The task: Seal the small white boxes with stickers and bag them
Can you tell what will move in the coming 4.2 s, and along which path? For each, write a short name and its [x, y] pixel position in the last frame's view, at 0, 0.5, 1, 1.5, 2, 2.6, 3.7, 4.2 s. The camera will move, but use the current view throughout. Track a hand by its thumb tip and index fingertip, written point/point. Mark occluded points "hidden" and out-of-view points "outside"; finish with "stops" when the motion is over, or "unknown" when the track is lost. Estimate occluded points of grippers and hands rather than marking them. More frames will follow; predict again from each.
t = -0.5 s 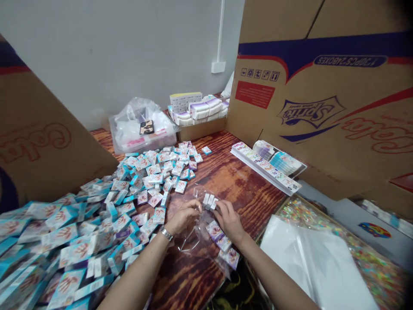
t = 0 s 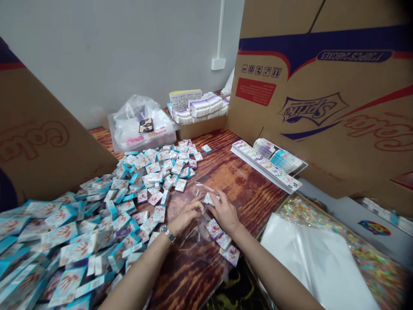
bunch of small purple-and-white boxes: [223, 240] [222, 239] [215, 229] [208, 223] [207, 214] [206, 208] [203, 208] [196, 199]
right hand: [211, 206]/[209, 194] [227, 247]/[227, 219] [220, 240]/[219, 218] [204, 231]/[207, 212] [207, 220]/[207, 206] [208, 215]/[209, 204] [211, 219]/[209, 214] [206, 219]/[198, 207]

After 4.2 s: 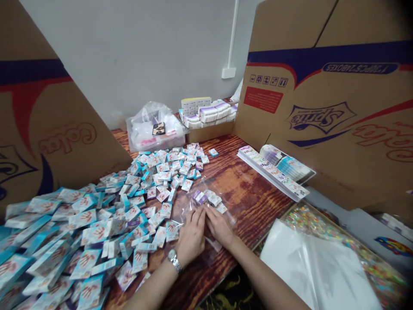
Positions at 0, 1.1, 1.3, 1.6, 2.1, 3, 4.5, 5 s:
clear plastic bag: [205, 215] [198, 209] [198, 209] [199, 206] [205, 208] [201, 213] [202, 226] [202, 225]
row of small white boxes: [214, 198] [206, 188] [206, 187] [205, 186] [208, 184] [209, 184] [206, 193] [205, 195]
bunch of small purple-and-white boxes: [201, 198] [198, 193] [197, 192] [200, 195] [203, 193] [203, 193] [208, 205] [209, 207]
left hand: [197, 235]/[207, 209] [194, 220]/[205, 200] [194, 220]/[205, 198] [201, 206]/[204, 194] [203, 180]/[205, 180] [202, 239]/[211, 220] [194, 252]/[202, 238] [196, 245]/[202, 232]
right hand: [210, 219]/[202, 206] [212, 205]/[210, 194] [210, 204]/[207, 193] [205, 205]/[205, 192] [204, 201]/[206, 190] [202, 198]/[204, 189] [209, 209]/[200, 198] [213, 221]/[202, 212]

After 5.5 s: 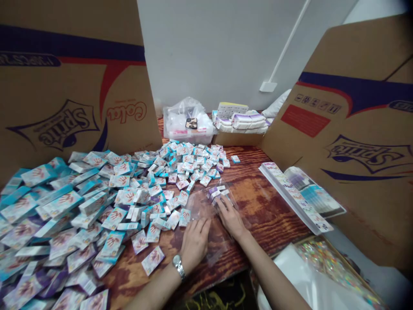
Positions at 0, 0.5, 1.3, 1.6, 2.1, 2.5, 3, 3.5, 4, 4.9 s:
clear plastic bag: [213, 220] [214, 218] [213, 214] [213, 214] [214, 214] [214, 213] [219, 216] [227, 220] [227, 218] [224, 216]
row of small white boxes: [219, 190] [220, 192] [219, 187] [220, 187] [220, 187] [219, 185] [221, 185] [230, 193] [226, 190] [228, 197]
bunch of small purple-and-white boxes: [218, 201] [219, 204] [216, 195] [216, 196] [215, 195] [214, 193] [219, 196] [224, 199] [220, 196] [221, 201]
left hand: [201, 235]/[211, 220] [201, 233]/[211, 218] [203, 228]/[214, 214] [204, 228]/[215, 214] [205, 228]/[215, 214] [209, 229]/[217, 216] [220, 189]/[217, 180] [225, 204]/[222, 188] [222, 218]/[219, 196] [216, 227]/[215, 206]
right hand: [223, 209]/[216, 199] [227, 208]/[226, 199] [224, 198]/[223, 191] [222, 199]/[222, 193] [222, 200]/[220, 196] [222, 199]/[219, 192] [220, 200]/[220, 191] [227, 211]/[228, 199] [225, 208]/[226, 197] [236, 230]/[229, 222]

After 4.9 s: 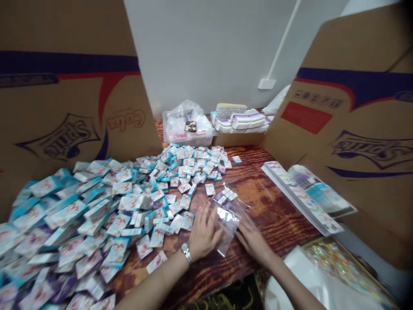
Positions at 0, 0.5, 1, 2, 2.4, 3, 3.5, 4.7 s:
clear plastic bag: [226, 220] [222, 222] [221, 222] [220, 227] [221, 224] [219, 223] stops
bunch of small blue-and-white boxes: hidden [175, 206] [172, 206] [232, 208] [276, 227] [276, 229] [283, 259] [228, 230]
left hand: [218, 231]/[216, 210] [215, 262]/[216, 239] [216, 262]/[214, 239] [217, 256]/[219, 237] [221, 257]/[226, 240] [246, 268]/[240, 261] [233, 261]/[235, 249] [207, 235]/[217, 231]
right hand: [238, 233]/[231, 226] [188, 204]/[180, 204] [181, 207]/[169, 201] [237, 221]/[228, 198] [282, 235]/[275, 214] [278, 236]/[272, 222] [283, 269]/[270, 245] [228, 236]/[224, 219]

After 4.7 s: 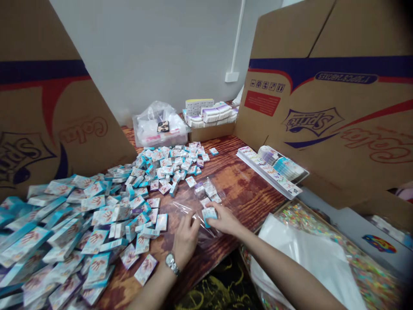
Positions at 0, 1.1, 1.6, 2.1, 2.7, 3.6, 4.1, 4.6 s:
bunch of small blue-and-white boxes: [210, 215] [188, 206] [187, 206] [185, 204] [185, 201] [189, 198] [189, 197] [189, 193]
left hand: [191, 225]/[200, 219] [191, 228]/[200, 213] [190, 232]/[198, 215] [188, 231]/[196, 215] [182, 228]/[190, 212] [185, 227]/[194, 211] [182, 224]/[191, 207] [182, 220]/[190, 205]
right hand: [211, 221]/[206, 207] [199, 214]/[194, 207] [196, 213]/[188, 201] [188, 208]/[185, 201] [185, 203]/[181, 197] [188, 205]/[188, 193] [194, 203]/[187, 192] [204, 209]/[202, 201]

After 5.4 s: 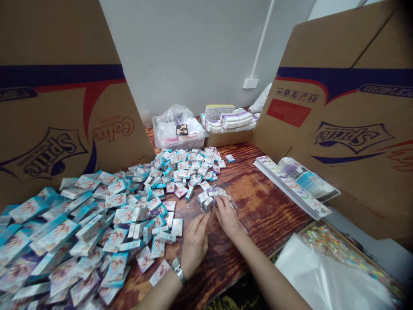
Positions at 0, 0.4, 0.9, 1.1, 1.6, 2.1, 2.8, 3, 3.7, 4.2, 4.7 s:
small purple-and-white box: [160, 273] [160, 273] [160, 273] [160, 273] [160, 273] [160, 273] [160, 273] outside outside [159, 297] [176, 272]
right hand: [217, 206]/[213, 197] [221, 214]/[218, 211] [129, 255]/[123, 257] outside [151, 223]/[137, 218] [148, 226]/[137, 223] [163, 262]/[153, 267] outside [106, 302]/outside [172, 292]/[149, 274] [182, 286]/[161, 266]

